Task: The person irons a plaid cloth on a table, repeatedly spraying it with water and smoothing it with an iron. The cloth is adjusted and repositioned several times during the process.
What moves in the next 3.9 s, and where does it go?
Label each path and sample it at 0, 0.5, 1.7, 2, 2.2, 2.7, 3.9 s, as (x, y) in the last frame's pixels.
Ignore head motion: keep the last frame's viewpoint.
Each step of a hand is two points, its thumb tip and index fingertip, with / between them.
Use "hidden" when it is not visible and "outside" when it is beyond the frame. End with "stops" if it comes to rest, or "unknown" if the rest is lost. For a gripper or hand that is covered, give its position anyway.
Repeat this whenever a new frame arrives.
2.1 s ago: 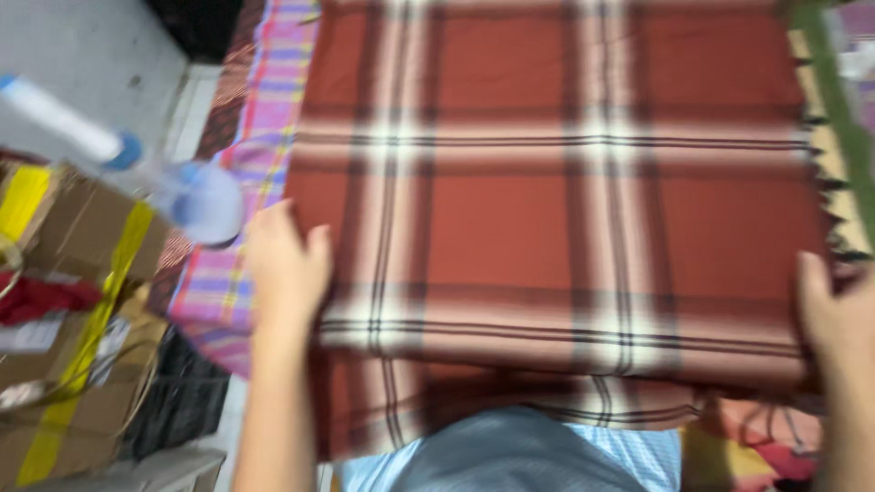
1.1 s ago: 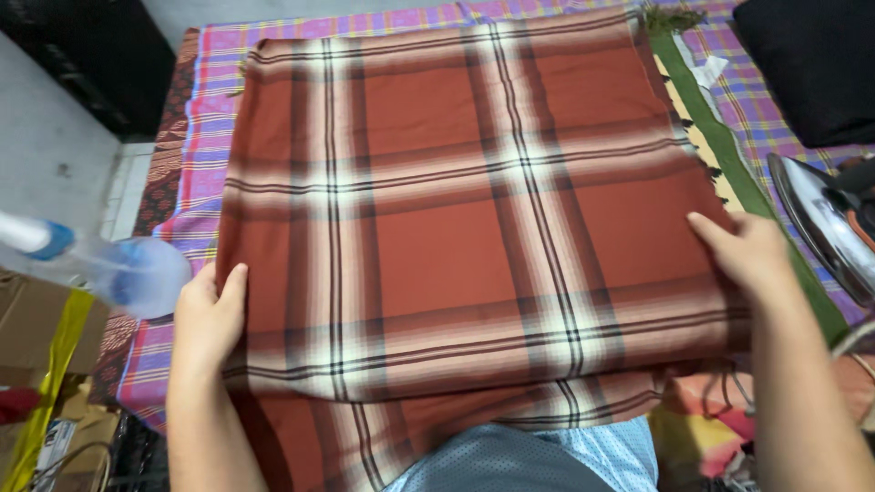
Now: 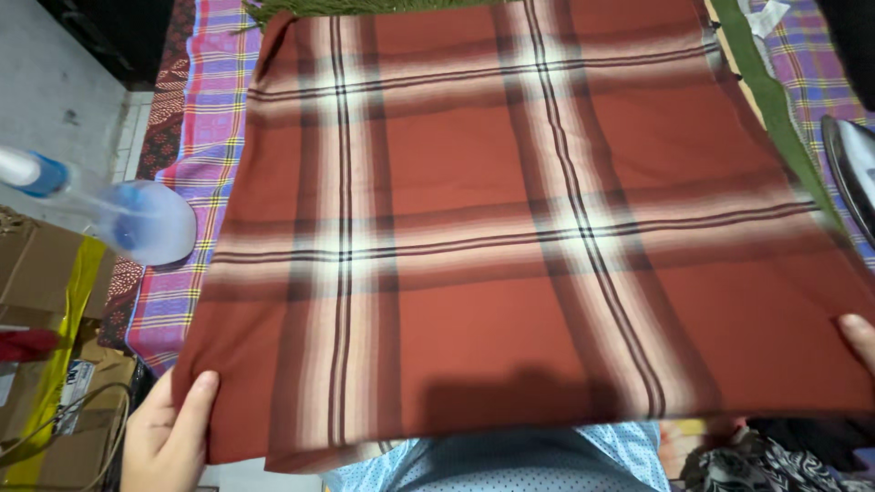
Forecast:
red plaid cloth: (479, 219) (487, 229) (502, 189) (491, 170) (490, 154) (480, 153) (471, 134)
left hand: (210, 383)/(220, 351) (254, 399)/(252, 393) (260, 27)/(254, 38) (280, 13)/(266, 44) outside outside (356, 45)/(348, 10)
right hand: (811, 323)/(808, 326) (782, 348)/(781, 350) (689, 10)/(709, 26) outside outside outside (621, 13)/(618, 9)

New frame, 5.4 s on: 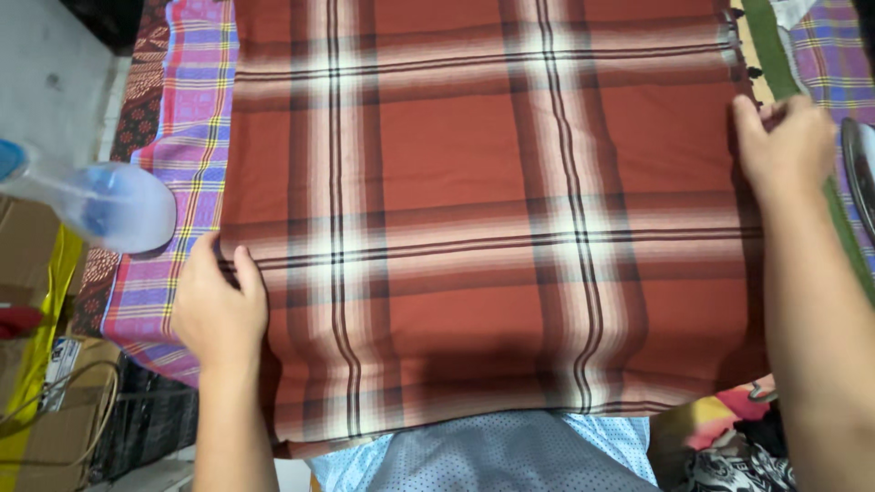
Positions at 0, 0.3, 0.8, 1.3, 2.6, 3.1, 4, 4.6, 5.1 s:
translucent spray bottle with blue nozzle: (75, 191) (75, 191) (75, 191) (114, 214) (381, 276) (320, 372) (228, 468) (120, 276) (135, 226)
clothes iron: (861, 175) (861, 175) (861, 175) (861, 175) (861, 175) (861, 175) outside outside (733, 259)
left hand: (241, 247)/(215, 233) (232, 252)/(212, 236) (223, 260)/(205, 246) (103, 231)/(89, 227) (381, 201)/(403, 186) (313, 302)/(330, 271) (195, 421)/(214, 366) (9, 217)/(51, 200) (126, 225)/(122, 226)
right hand: (746, 111)/(766, 126) (758, 89)/(766, 99) (750, 43)/(759, 57) (776, 197)/(786, 195) (787, 195)/(787, 194) (789, 205)/(788, 200) outside outside (721, 222)/(795, 219)

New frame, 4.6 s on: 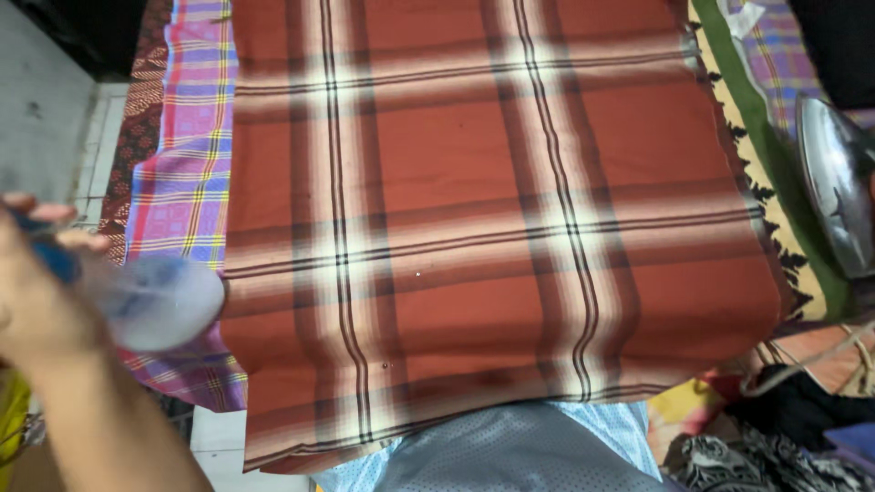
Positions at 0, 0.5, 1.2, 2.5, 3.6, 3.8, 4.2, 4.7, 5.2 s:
translucent spray bottle with blue nozzle: (109, 287) (122, 238) (140, 225) stops
clothes iron: (841, 180) (705, 226) (707, 111) (727, 95) (735, 115) (737, 120) (693, 210) (637, 80) (636, 158)
left hand: outside/(37, 212) (114, 237)/(108, 240) (355, 143)/(316, 112) (331, 152)/(300, 126) stops
right hand: (840, 128)/(829, 128) (686, 198)/(750, 190) (681, 70)/(746, 73) (704, 44)/(769, 57) (722, 68)/(789, 86) (722, 72)/(787, 89) (669, 176)/(735, 190) (607, 40)/(666, 48) (608, 130)/(672, 144)

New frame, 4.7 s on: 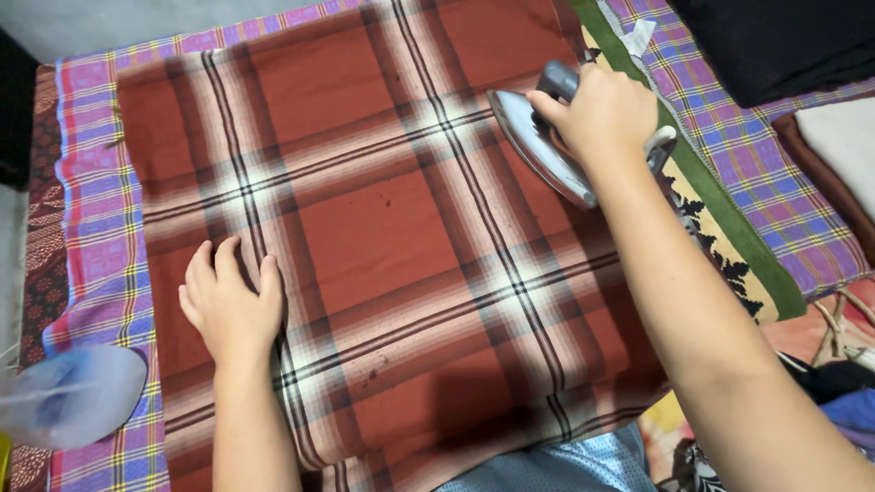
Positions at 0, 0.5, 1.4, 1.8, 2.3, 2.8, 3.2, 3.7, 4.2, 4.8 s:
clothes iron: (563, 139) (579, 221) (559, 211) (517, 145) (529, 202) (513, 155) (524, 222) (492, 172) (549, 280) (520, 180)
right hand: (528, 100)/(584, 98) (547, 188)/(610, 191) (526, 179)/(586, 183) (482, 108)/(538, 104) (490, 170)/(549, 161) (476, 116)/(531, 110) (487, 195)/(543, 186) (458, 134)/(511, 124) (516, 268)/(571, 255) (481, 149)/(532, 133)

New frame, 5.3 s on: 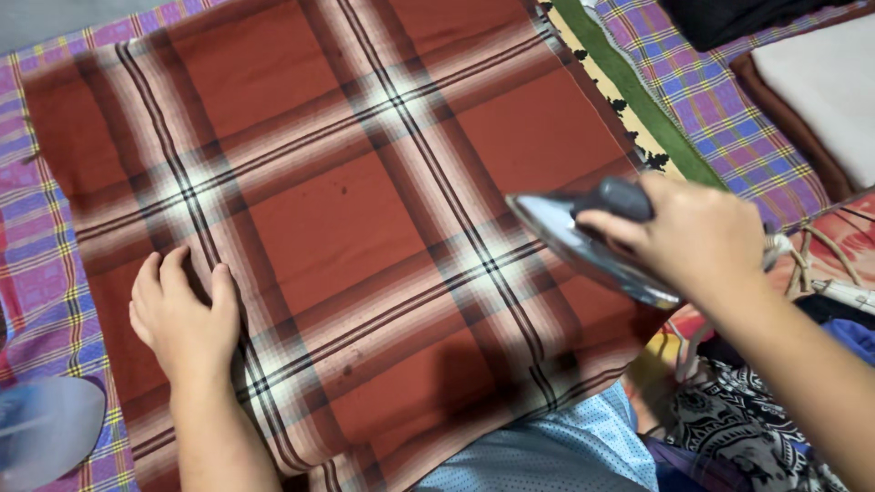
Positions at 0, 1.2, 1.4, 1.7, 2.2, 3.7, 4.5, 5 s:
clothes iron: (612, 242) (525, 140) (520, 133) (571, 209) (508, 138) (526, 217) (571, 135) (520, 180)
right hand: (580, 222)/(638, 202) (484, 96)/(536, 80) (482, 91)/(533, 67) (559, 171)/(610, 165) (479, 82)/(526, 78) (501, 180)/(554, 167) (540, 90)/(599, 86) (484, 141)/(545, 136)

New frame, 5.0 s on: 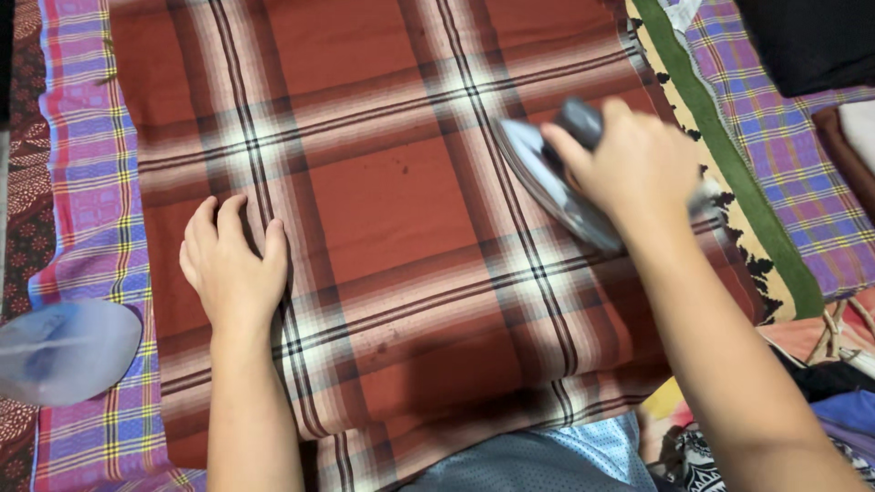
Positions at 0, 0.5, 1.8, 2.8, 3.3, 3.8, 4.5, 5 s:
red plaid cloth: (417, 205) (417, 205) (417, 205) (417, 205) (433, 229) (430, 230) (429, 221) (425, 229)
clothes iron: (577, 178) (556, 170) (529, 245) (555, 285) (417, 281) (498, 336) (372, 326) (428, 356)
left hand: (279, 225)/(240, 198) (277, 229)/(239, 201) (129, 403)/(139, 411) (144, 375)/(118, 376) (184, 360)/(174, 380) (176, 359)/(178, 376) stops
right hand: (549, 132)/(610, 137) (519, 125)/(584, 121) (494, 238)/(550, 211) (532, 301)/(571, 257) (367, 280)/(423, 247) (469, 348)/(513, 305) (325, 341)/(378, 294) (386, 367)/(439, 327)

